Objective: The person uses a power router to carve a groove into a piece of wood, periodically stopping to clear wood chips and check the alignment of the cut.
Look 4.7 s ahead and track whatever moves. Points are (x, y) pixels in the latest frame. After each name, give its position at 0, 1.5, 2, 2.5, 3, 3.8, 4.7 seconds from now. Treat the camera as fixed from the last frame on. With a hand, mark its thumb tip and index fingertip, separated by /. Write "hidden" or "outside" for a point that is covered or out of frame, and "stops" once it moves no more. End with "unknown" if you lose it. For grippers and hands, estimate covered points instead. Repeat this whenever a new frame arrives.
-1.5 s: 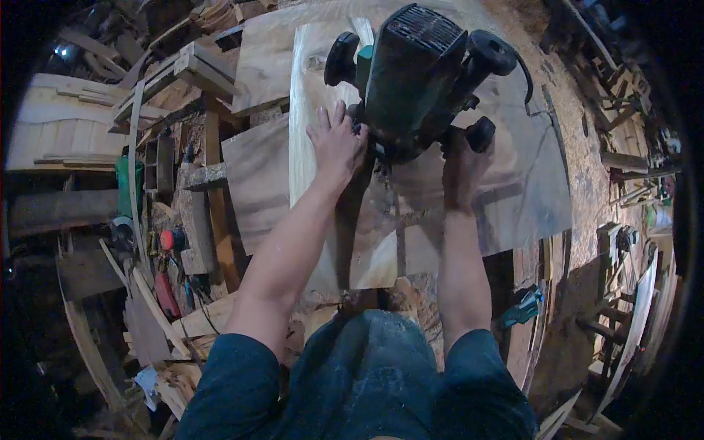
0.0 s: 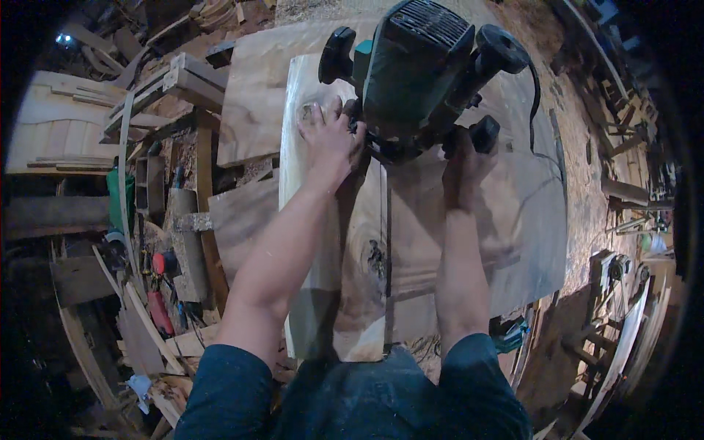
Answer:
green and black power router: (412, 86) (397, 18) (403, 65) (422, 161) (419, 190) (421, 223) (420, 224)
left hand: (361, 124)/(346, 105) (358, 56)/(345, 50) (356, 112)/(346, 92) (361, 198)/(348, 174) (356, 222)/(342, 194) (361, 236)/(349, 208) (362, 232)/(346, 210)
right hand: (460, 126)/(470, 130) (443, 37)/(450, 41) (453, 101)/(461, 107) (467, 219)/(475, 223) (459, 248)/(480, 235) (467, 277)/(475, 282) (470, 265)/(474, 270)

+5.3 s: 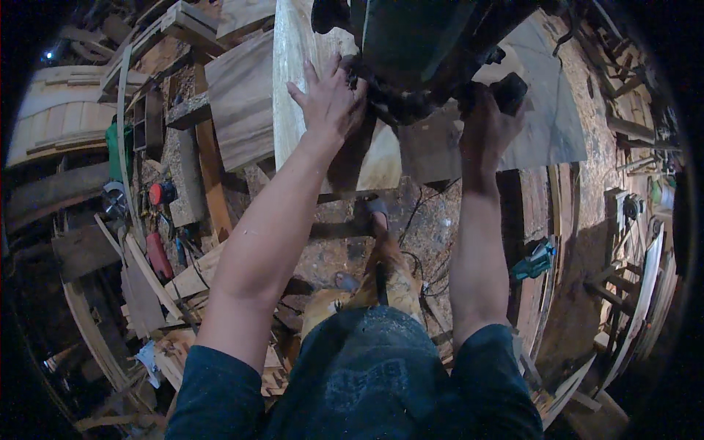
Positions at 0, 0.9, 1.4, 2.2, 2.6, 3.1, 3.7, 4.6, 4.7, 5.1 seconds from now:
green and black power router: (418, 46) (435, 68) (419, 40) outside outside outside outside outside outside outside
pale-edged wooden board with knots: (308, 46) (308, 46) (308, 46) (308, 46) (308, 46) (324, 69) (332, 35) stops
left hand: (362, 82)/(348, 61) (366, 110)/(353, 82) (361, 87)/(347, 64) (354, 46)/(337, 36) (337, 45)/(329, 29) (359, 182)/(350, 137) (372, 148)/(362, 103) (361, 16)/(356, 5) (358, 16)/(358, 4) (359, 27)/(344, 16)
right hand: (482, 84)/(492, 91) (491, 115)/(500, 123) (483, 79)/(494, 83) (458, 19)/(468, 26) (440, 1)/outside (436, 9)/(445, 2) outside outside outside (457, 9)/(466, 12)

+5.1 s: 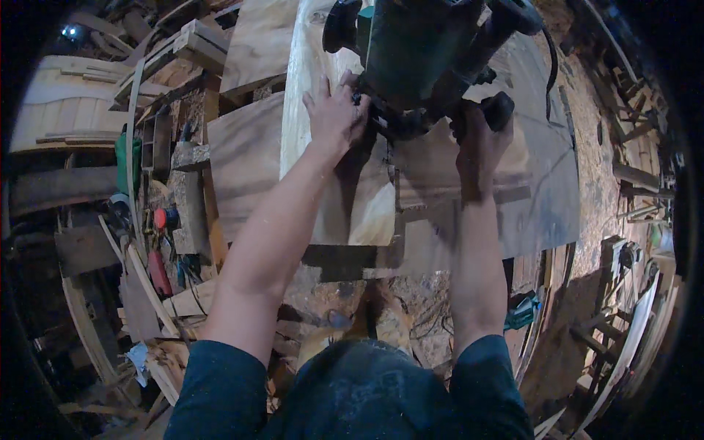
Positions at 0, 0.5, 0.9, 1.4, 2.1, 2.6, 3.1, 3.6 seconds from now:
green and black power router: (416, 60) (432, 106) (448, 136) (459, 167) (462, 211) (459, 214) (457, 171) (442, 138)
left hand: (365, 100)/(351, 83) (370, 143)/(354, 119) (376, 170)/(361, 139) (379, 190)/(368, 158) (382, 203)/(378, 170) (384, 206)/(381, 170) (376, 171)/(371, 142) (372, 150)/(362, 123)
right hand: (469, 101)/(479, 104) (478, 168)/(486, 172) (487, 208)/(494, 213) (484, 248)/(492, 251) (463, 284)/(475, 290) (464, 290)/(470, 294) (483, 233)/(492, 234) (481, 190)/(488, 193)

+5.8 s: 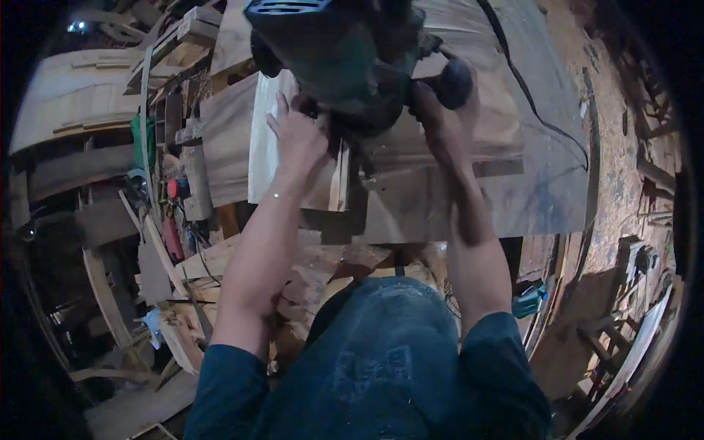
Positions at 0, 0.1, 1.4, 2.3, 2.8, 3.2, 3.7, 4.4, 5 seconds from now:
green and black power router: (347, 60) (344, 56) (464, 49) (450, 49) stops
pale-edged wooden board with knots: (273, 93) (273, 93) (273, 93) (304, 61) (277, 60) (263, 74) (218, 84) stops
left hand: (324, 116)/(314, 97) (324, 106)/(313, 91) (410, 40)/(396, 52) (275, 185)/(310, 181) (290, 204)/(329, 205) (284, 206)/(326, 220) (253, 211)/(262, 214) stops
right hand: (417, 85)/(440, 57) (413, 73)/(435, 44) (522, 76)/(520, 84) (524, 60)/(517, 66) (323, 198)/(327, 199) (290, 204)/(300, 204) (288, 209)/(296, 211) (282, 211)/(295, 213) (283, 212)/(293, 212)

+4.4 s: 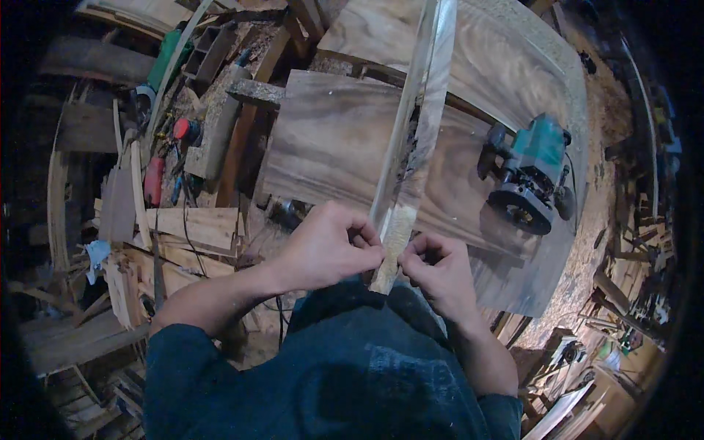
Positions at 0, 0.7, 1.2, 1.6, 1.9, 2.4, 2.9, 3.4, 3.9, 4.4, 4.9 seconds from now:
left hand: (379, 251)/(373, 252) (378, 252)/(370, 251) (378, 252)/(370, 252) (378, 252)/(370, 252) (381, 251)/(374, 252) (384, 253)/(378, 250) (383, 251)/(376, 250) (385, 251)/(380, 247) (385, 250)/(380, 246) (386, 251)/(386, 231) (382, 248)/(387, 197)

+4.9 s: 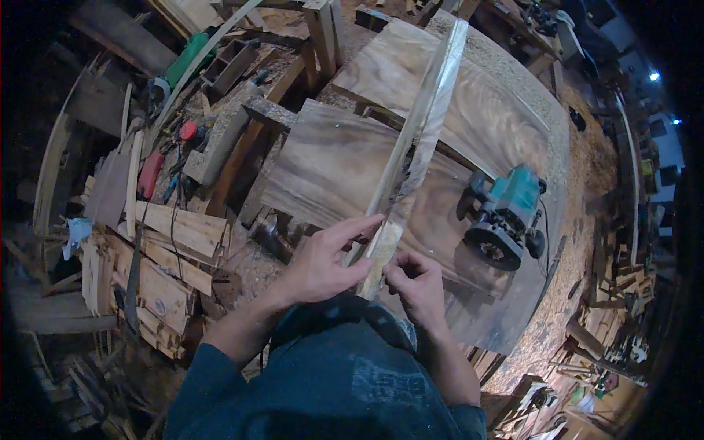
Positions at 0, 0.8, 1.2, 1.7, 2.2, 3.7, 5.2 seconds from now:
left hand: (367, 261)/(377, 218) (370, 262)/(368, 204) (370, 260)/(369, 201) (366, 263)/(379, 213) (367, 260)/(380, 210) (366, 263)/(384, 216) (387, 220)/(381, 215)
right hand: (385, 266)/(387, 272) (384, 266)/(386, 272) (385, 266)/(386, 272) (385, 266)/(386, 271) (384, 266)/(385, 271) (406, 228)/(403, 239) (402, 227)/(402, 242)

